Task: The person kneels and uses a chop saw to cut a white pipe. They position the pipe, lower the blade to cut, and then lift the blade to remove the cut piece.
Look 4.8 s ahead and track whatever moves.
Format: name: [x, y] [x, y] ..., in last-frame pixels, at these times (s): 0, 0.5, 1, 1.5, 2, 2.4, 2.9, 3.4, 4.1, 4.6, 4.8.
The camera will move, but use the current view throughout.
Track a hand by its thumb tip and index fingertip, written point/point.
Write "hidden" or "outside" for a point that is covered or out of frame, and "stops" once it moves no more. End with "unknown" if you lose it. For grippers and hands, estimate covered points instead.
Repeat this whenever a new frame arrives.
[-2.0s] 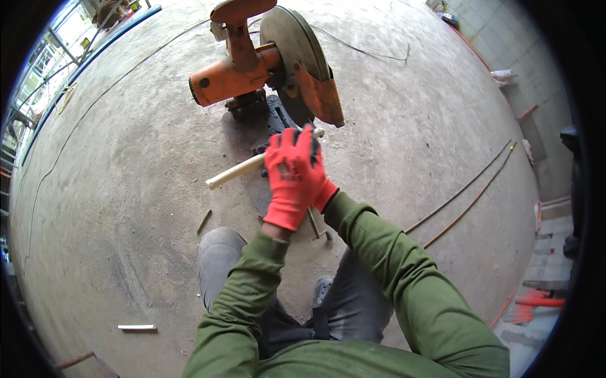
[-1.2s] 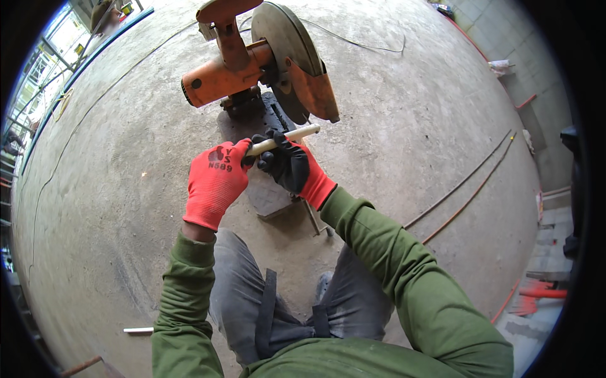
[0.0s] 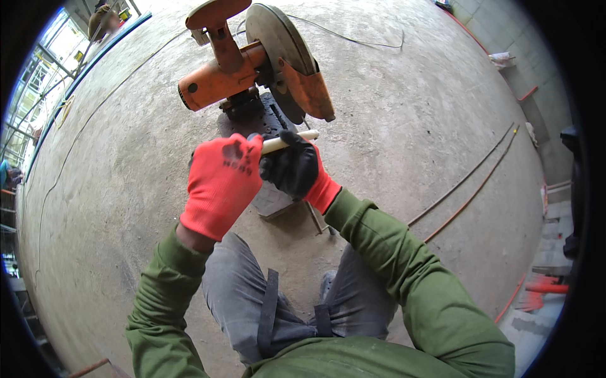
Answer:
white pipe: [268, 146] [288, 167] [331, 153] [340, 139] [347, 119] [353, 117] [354, 115] [352, 117] [351, 123] [342, 131] [338, 134]
left hand: [249, 159]/[253, 144] [278, 217]/[270, 197] [280, 156]/[282, 152] [288, 150]/[290, 147] [295, 141]/[298, 140] [298, 132]/[301, 136] [301, 133]/[305, 134] [301, 131]/[305, 133] [306, 131]/[307, 137] [311, 126]/[307, 136] [313, 127]/[305, 137]
right hand: [284, 131]/[264, 137] [277, 173]/[273, 175] [326, 156]/[329, 149] [330, 146]/[334, 136] [336, 131]/[338, 116] [341, 127]/[343, 113] [343, 124]/[344, 110] [343, 125]/[346, 113] [343, 128]/[345, 121] [336, 136]/[340, 130] [333, 138]/[337, 135]

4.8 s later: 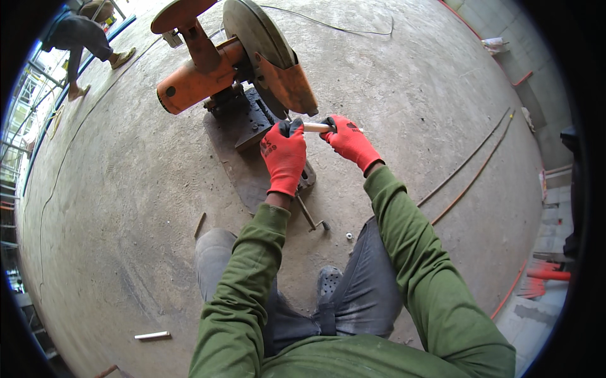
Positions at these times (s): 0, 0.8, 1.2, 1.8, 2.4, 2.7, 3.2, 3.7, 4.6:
white pipe: [328, 128] [324, 143] [330, 152] [326, 160] [321, 159] [332, 143] [339, 130] [346, 128] [345, 122]
left hand: [300, 121]/[293, 132] [300, 165]/[292, 158] [269, 165]/[267, 154] [259, 165]/[257, 146] [257, 157]/[255, 143] [272, 147]/[272, 137] [278, 132]/[280, 124] [283, 128]/[286, 121] [292, 126]/[295, 125]
right hand: [323, 132]/[327, 128] [323, 152]/[326, 144] [323, 161]/[324, 146] [314, 168]/[315, 150] [305, 166]/[313, 154] [316, 151]/[323, 145] [308, 139]/[331, 133] [312, 136]/[335, 132] [317, 122]/[340, 126]

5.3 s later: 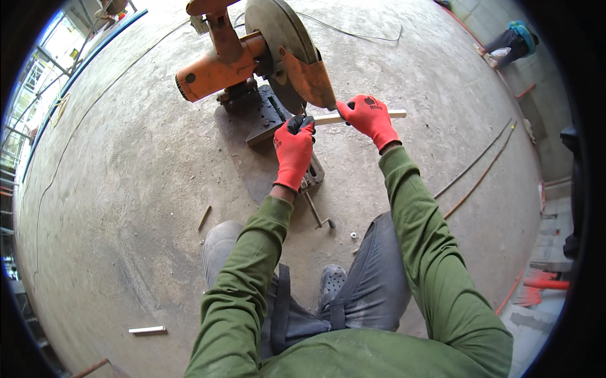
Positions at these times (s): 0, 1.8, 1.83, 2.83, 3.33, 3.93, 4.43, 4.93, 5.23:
white pipe: [354, 116] [325, 137] [324, 136] [314, 127] [316, 124] [317, 124] [320, 122] [303, 133] [333, 138]
left hand: [310, 119]/[311, 120] [315, 123]/[308, 129] [314, 121]/[307, 127] [320, 124]/[307, 115] [320, 125]/[306, 111] [320, 128]/[306, 111] [321, 131]/[305, 111] [305, 132]/[294, 125] [282, 132]/[285, 132]
right hand: [338, 104]/[350, 116] [322, 126]/[322, 144] [320, 125]/[320, 144] [311, 137]/[301, 139] [306, 138]/[296, 141] [306, 139]/[296, 141] [311, 139]/[301, 140] [308, 142]/[302, 145] [317, 123]/[327, 137]

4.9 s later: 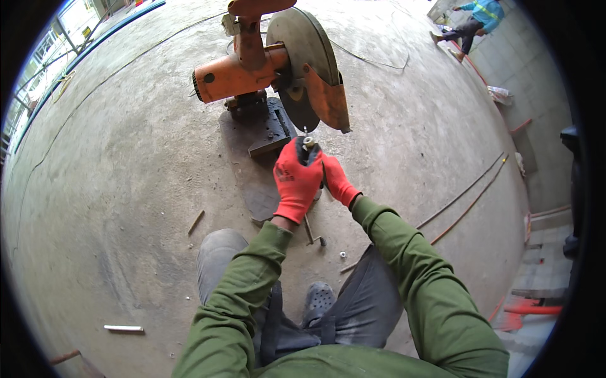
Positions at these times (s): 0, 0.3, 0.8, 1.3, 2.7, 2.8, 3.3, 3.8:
white pipe: [312, 149] [341, 158] [360, 154] [368, 148] [363, 143] [363, 144] [360, 151] [355, 153]
left hand: [318, 148]/[307, 141] [294, 145]/[295, 145] [297, 141]/[303, 143] [307, 138]/[310, 139] [322, 137]/[320, 144] [325, 138]/[322, 146] [329, 145]/[324, 151] [307, 142]/[305, 139]
right hand: [315, 159]/[307, 161] [328, 142]/[334, 156] [334, 155]/[353, 154] [341, 150]/[359, 149] [344, 138]/[358, 144] [346, 133]/[357, 143] [342, 137]/[349, 152] [334, 151]/[347, 153]

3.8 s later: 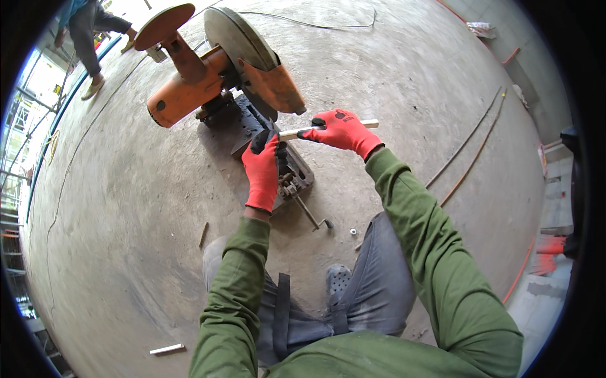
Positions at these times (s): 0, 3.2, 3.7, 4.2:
white pipe: [328, 129] [287, 138] [294, 142] [293, 141]
orange chop saw: [223, 78] hidden hidden [202, 82]
right hand: [304, 134]/[321, 131] [286, 133]/[284, 134] [291, 129]/[286, 136] [289, 126]/[284, 137]

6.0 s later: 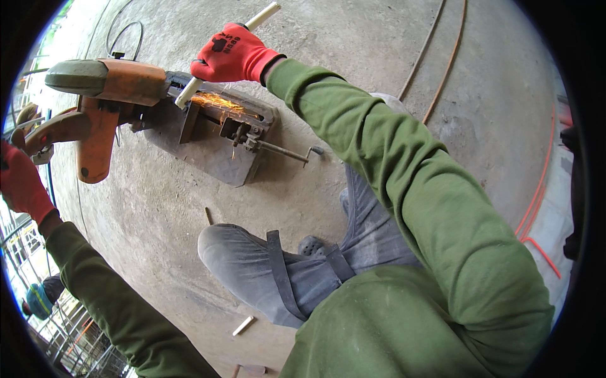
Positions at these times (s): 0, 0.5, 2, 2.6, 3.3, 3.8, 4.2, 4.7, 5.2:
white pipe: [223, 54] [220, 42] [224, 132] [220, 135] [209, 143] [202, 158] [198, 159] [194, 160] [186, 160]
orange chop saw: hidden [109, 106] [106, 107] [106, 110] [107, 111] [105, 118] [105, 115] stops
right hand: [198, 68]/[222, 67] [196, 64]/[222, 59] [206, 93]/[196, 103] [198, 99]/[194, 106] [193, 100]/[190, 107] [190, 116]/[187, 116] [191, 117]/[202, 108] [189, 123]/[204, 106] [183, 126]/[203, 108]

